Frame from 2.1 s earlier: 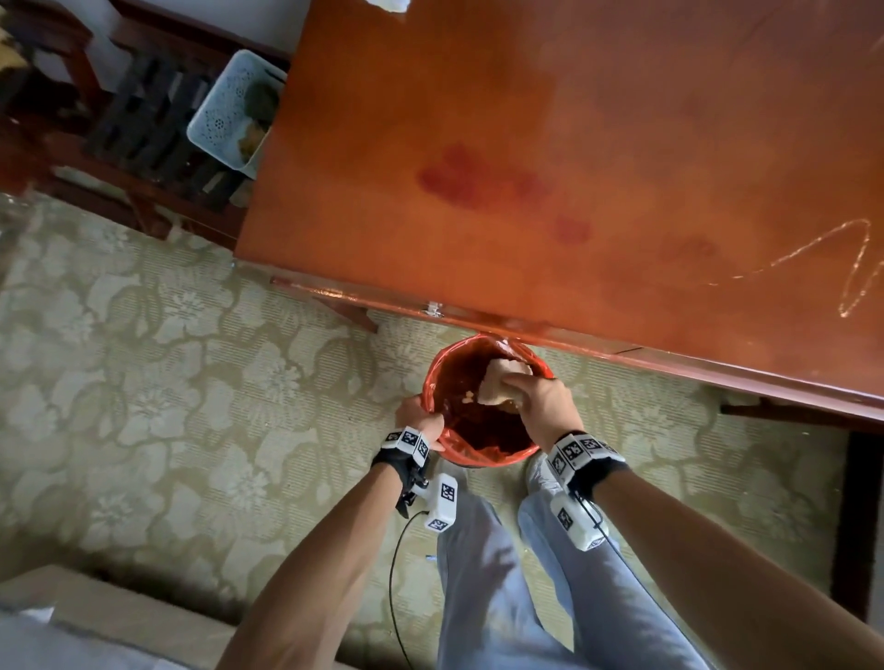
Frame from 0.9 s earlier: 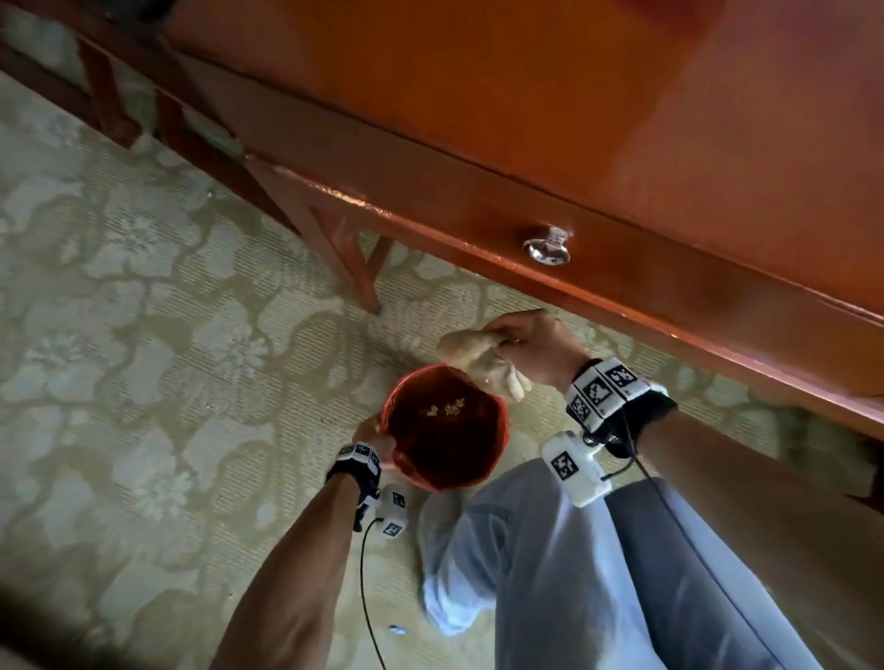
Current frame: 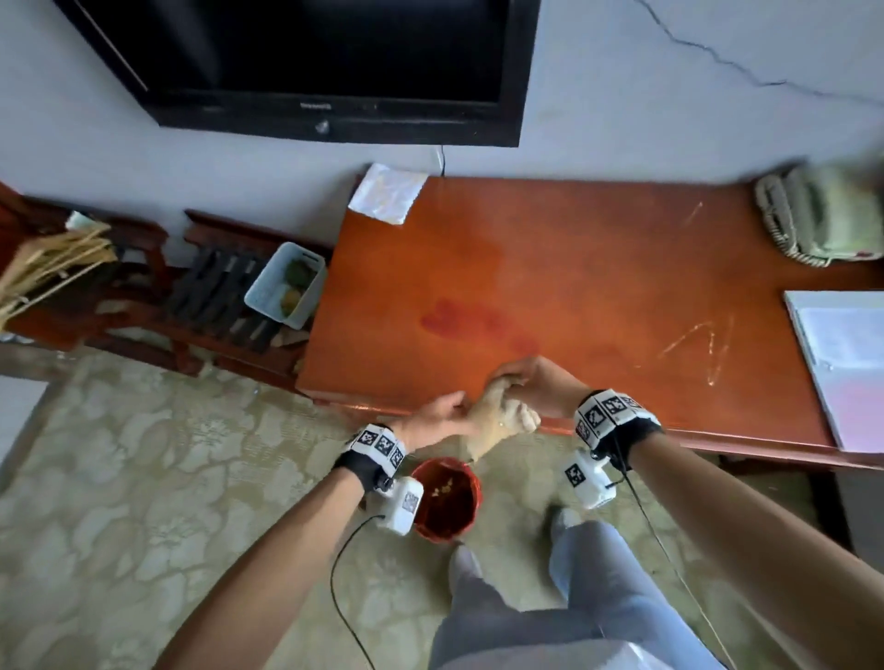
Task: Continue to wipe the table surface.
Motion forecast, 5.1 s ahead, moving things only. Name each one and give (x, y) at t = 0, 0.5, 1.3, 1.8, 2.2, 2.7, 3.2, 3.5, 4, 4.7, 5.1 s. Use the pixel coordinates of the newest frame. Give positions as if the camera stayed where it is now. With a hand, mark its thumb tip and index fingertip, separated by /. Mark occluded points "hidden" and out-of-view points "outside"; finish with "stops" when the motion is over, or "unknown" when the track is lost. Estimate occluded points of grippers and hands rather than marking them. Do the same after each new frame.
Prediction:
crumpled beige-green rag: (495, 419) (612, 347) (756, 369) (780, 368) (645, 362) (587, 368) (743, 356) (616, 358) (761, 338) (622, 350) (640, 209)
left hand: (481, 431)/(472, 408) (588, 346)/(603, 338) (694, 341)/(687, 350) (581, 386)/(563, 315) (529, 396)/(500, 318) (509, 397)/(479, 319) (572, 392)/(553, 311) (572, 391)/(555, 312) (583, 380)/(571, 299) (577, 366)/(562, 284) (570, 330)/(555, 257)
right hand: (507, 393)/(487, 387) (643, 332)/(623, 317) (760, 361)/(763, 349) (795, 388)/(785, 375) (662, 382)/(649, 366) (585, 404)/(566, 379) (751, 381)/(735, 360) (615, 389)/(597, 371) (761, 366)/(736, 351) (628, 380)/(610, 375) (642, 229)/(627, 228)

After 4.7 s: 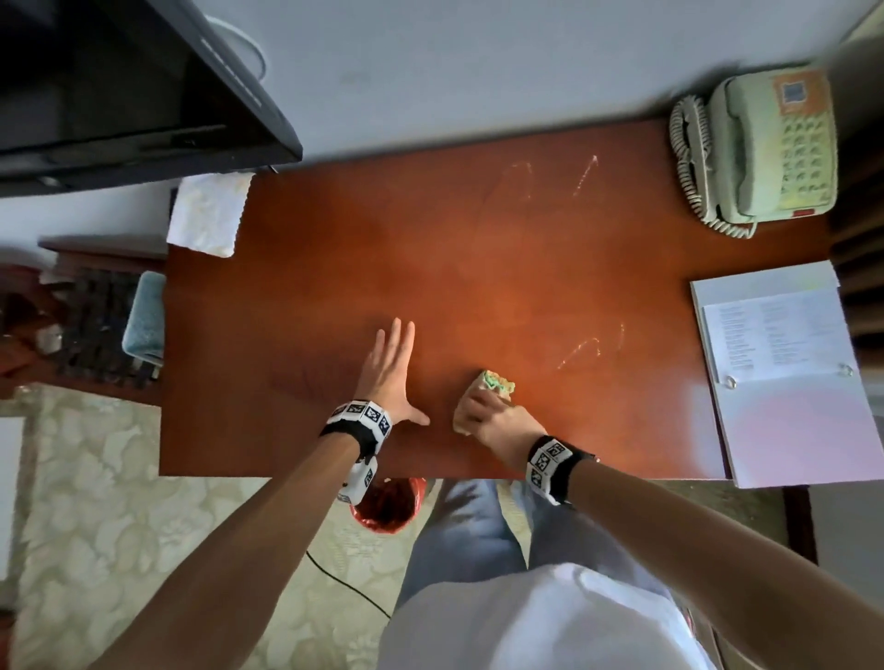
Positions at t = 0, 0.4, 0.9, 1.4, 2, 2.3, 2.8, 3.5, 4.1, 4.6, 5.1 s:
crumpled beige-green rag: (483, 395) (499, 196) (440, 215) (421, 143) (385, 327) (359, 151) (373, 252) (398, 304) (393, 204) (458, 225) (450, 193)
left hand: (430, 426)/(405, 324) (426, 376)/(404, 279) (423, 370)/(402, 278) (359, 350)/(305, 282) (358, 350)/(304, 281) (359, 349)/(305, 282) (358, 348)/(306, 282) (357, 349)/(305, 282) (358, 350)/(305, 283) (401, 364)/(343, 292) (401, 366)/(343, 295)
right hand: (487, 435)/(468, 430) (505, 224)/(488, 224) (450, 246)/(425, 242) (435, 168)/(423, 167) (406, 363)/(391, 363) (384, 180)/(372, 179) (381, 283)/(369, 288) (412, 336)/(396, 337) (403, 235)/(381, 230) (458, 251)/(446, 254) (451, 227)/(438, 216)

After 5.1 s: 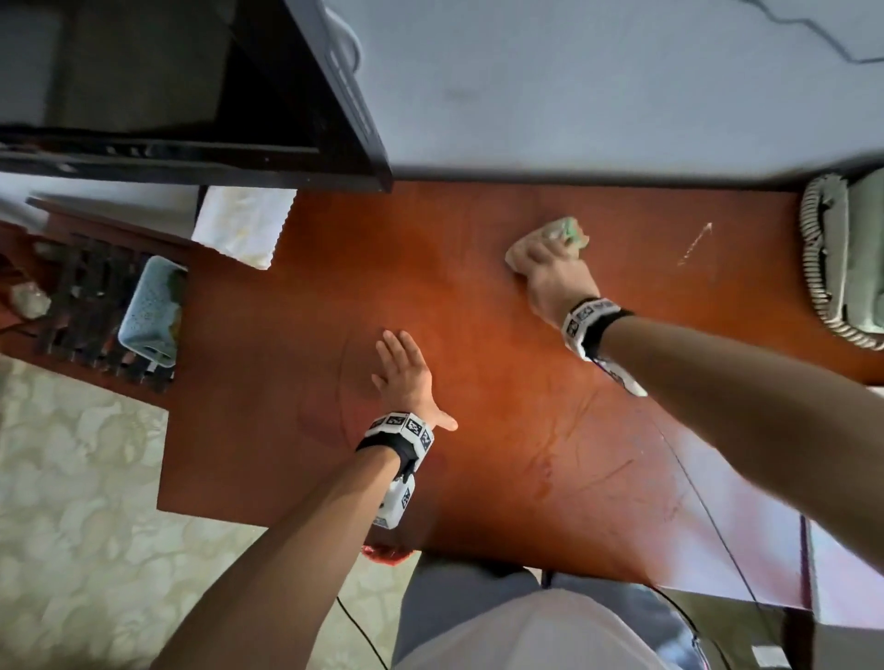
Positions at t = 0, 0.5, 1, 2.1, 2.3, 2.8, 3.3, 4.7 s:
crumpled beige-green rag: (544, 243) (558, 346) (546, 364) (603, 390) (598, 372) (618, 192) (584, 345) (660, 282)
left hand: (457, 430)/(398, 338) (496, 422)/(449, 322) (491, 421)/(456, 324) (519, 406)/(499, 296) (517, 401)/(506, 292) (518, 400)/(508, 292) (520, 400)/(508, 291) (565, 382)/(573, 271)
right hand: (539, 283)/(523, 266) (557, 369)/(563, 345) (557, 389)/(541, 345) (611, 414)/(595, 370) (605, 399)/(590, 356) (623, 227)/(621, 221) (596, 355)/(569, 326) (676, 304)/(651, 268)

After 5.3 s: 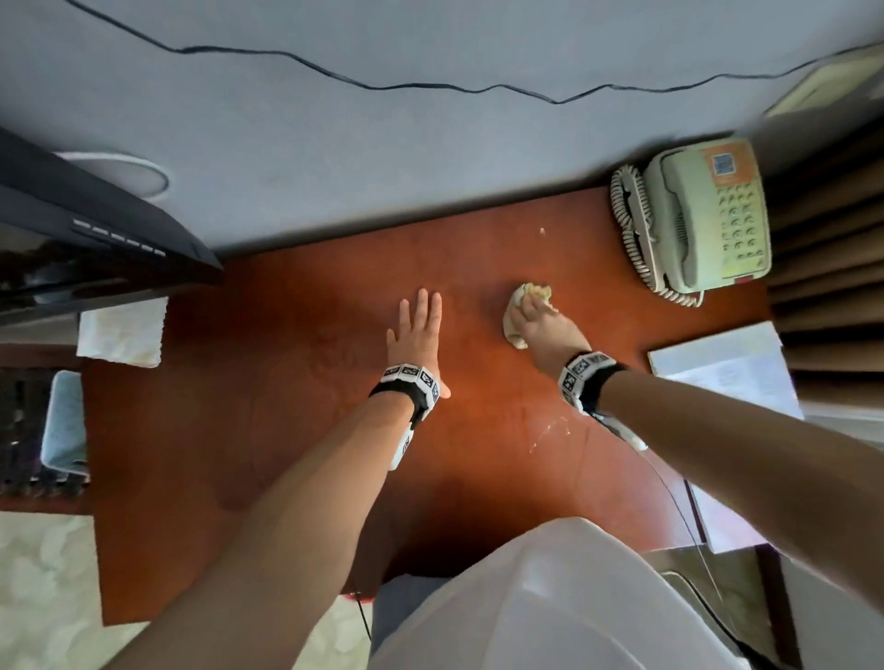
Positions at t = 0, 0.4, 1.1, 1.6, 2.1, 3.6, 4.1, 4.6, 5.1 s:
crumpled beige-green rag: (525, 312) (548, 426) (541, 230) (593, 450) (590, 263) (552, 414) (388, 537) (553, 509) (656, 525)
left hand: (452, 401)/(434, 299) (476, 413)/(466, 306) (475, 412)/(467, 305) (503, 420)/(500, 312) (493, 401)/(499, 293) (420, 581)/(354, 498) (362, 610)/(290, 538) (414, 604)/(364, 519) (430, 593)/(389, 511)
right hand: (542, 339)/(521, 306) (576, 453)/(548, 430) (547, 259)/(544, 231) (632, 497)/(597, 455) (594, 287)/(588, 262) (580, 434)/(539, 413) (398, 556)/(372, 533) (561, 543)/(541, 499) (675, 570)/(644, 538)

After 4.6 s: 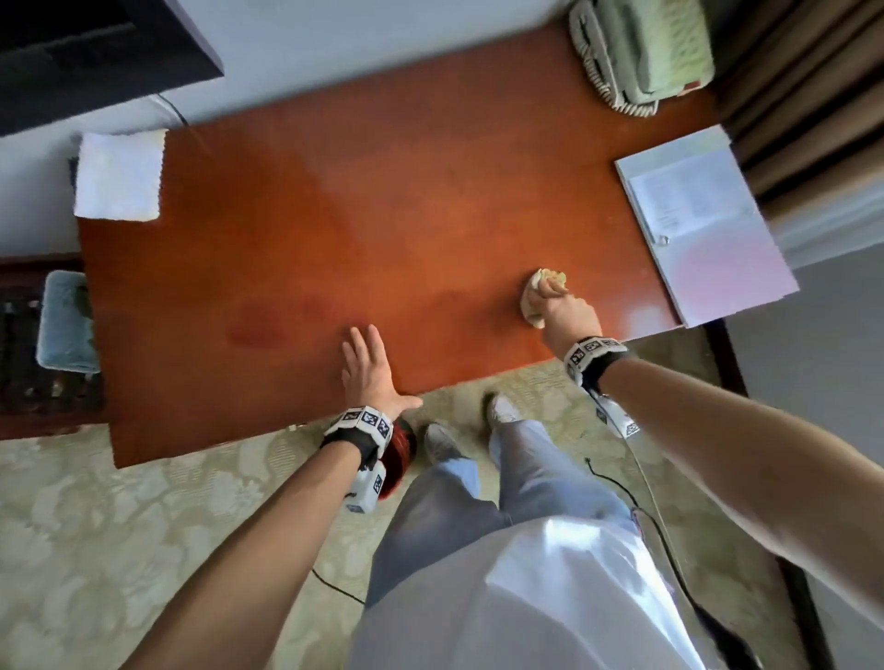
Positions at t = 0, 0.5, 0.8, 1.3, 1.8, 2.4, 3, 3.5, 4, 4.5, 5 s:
crumpled beige-green rag: (541, 296) (635, 303) (557, 332) (313, 380) (136, 423) (282, 409) (613, 315) (620, 289) (565, 204) (616, 269) (615, 252)
left hand: (421, 405)/(367, 329) (435, 394)/(391, 323) (374, 412)/(323, 342) (214, 450)/(136, 421) (126, 486)/(114, 453) (200, 428)/(195, 400) (490, 358)/(471, 290) (504, 354)/(482, 277) stops
right hand: (552, 323)/(531, 292) (655, 337)/(626, 321) (585, 365)/(551, 348) (323, 393)/(309, 375) (154, 455)/(140, 422) (311, 432)/(279, 417) (622, 346)/(595, 316) (637, 319)/(607, 292) (578, 234)/(559, 218) (624, 288)/(606, 272) (630, 282)/(604, 265)

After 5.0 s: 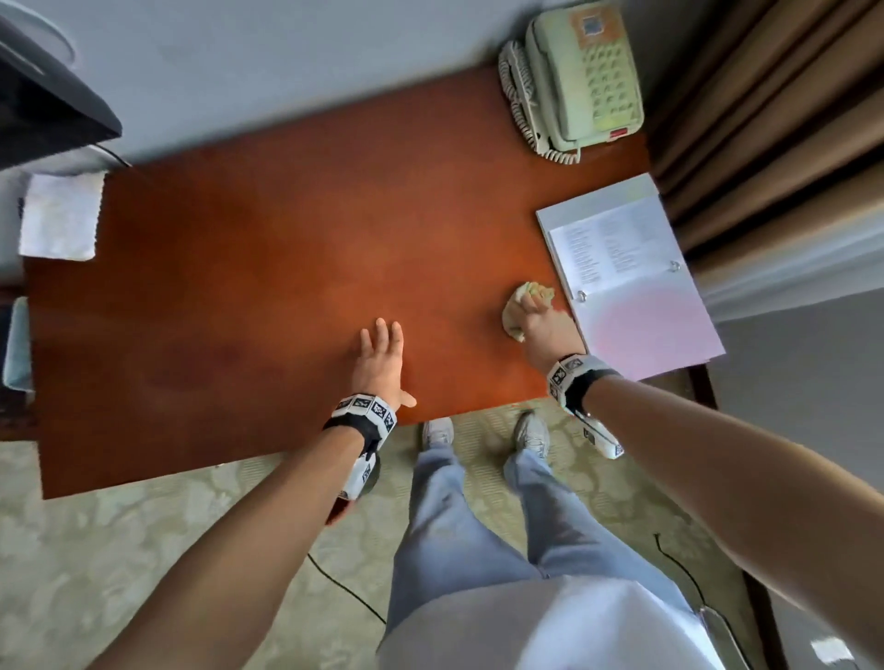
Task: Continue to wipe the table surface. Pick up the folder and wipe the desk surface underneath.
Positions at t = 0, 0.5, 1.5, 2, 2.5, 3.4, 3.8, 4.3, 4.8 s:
crumpled beige-green rag: (525, 308) (634, 381) (662, 347) (634, 343) (639, 342) (684, 305) (573, 269) (626, 270) (597, 216)
pink and white folder: (628, 278) (628, 278) (639, 241) (645, 224) (646, 216) (652, 196) (663, 177) (675, 165) (676, 169)
left hand: (413, 402)/(392, 324) (565, 381)/(567, 304) (634, 328)/(651, 301) (637, 281)/(661, 253) (632, 264)/(649, 237) (624, 207)/(643, 196) (631, 175)/(650, 160) (650, 164)/(666, 152) (632, 158)/(647, 149)
right hand: (538, 341)/(515, 321) (645, 415)/(631, 384) (653, 375)/(636, 351) (642, 369)/(614, 344) (645, 371)/(626, 344) (672, 335)/(668, 313) (578, 294)/(566, 274) (632, 288)/(609, 267) (604, 221)/(594, 215)

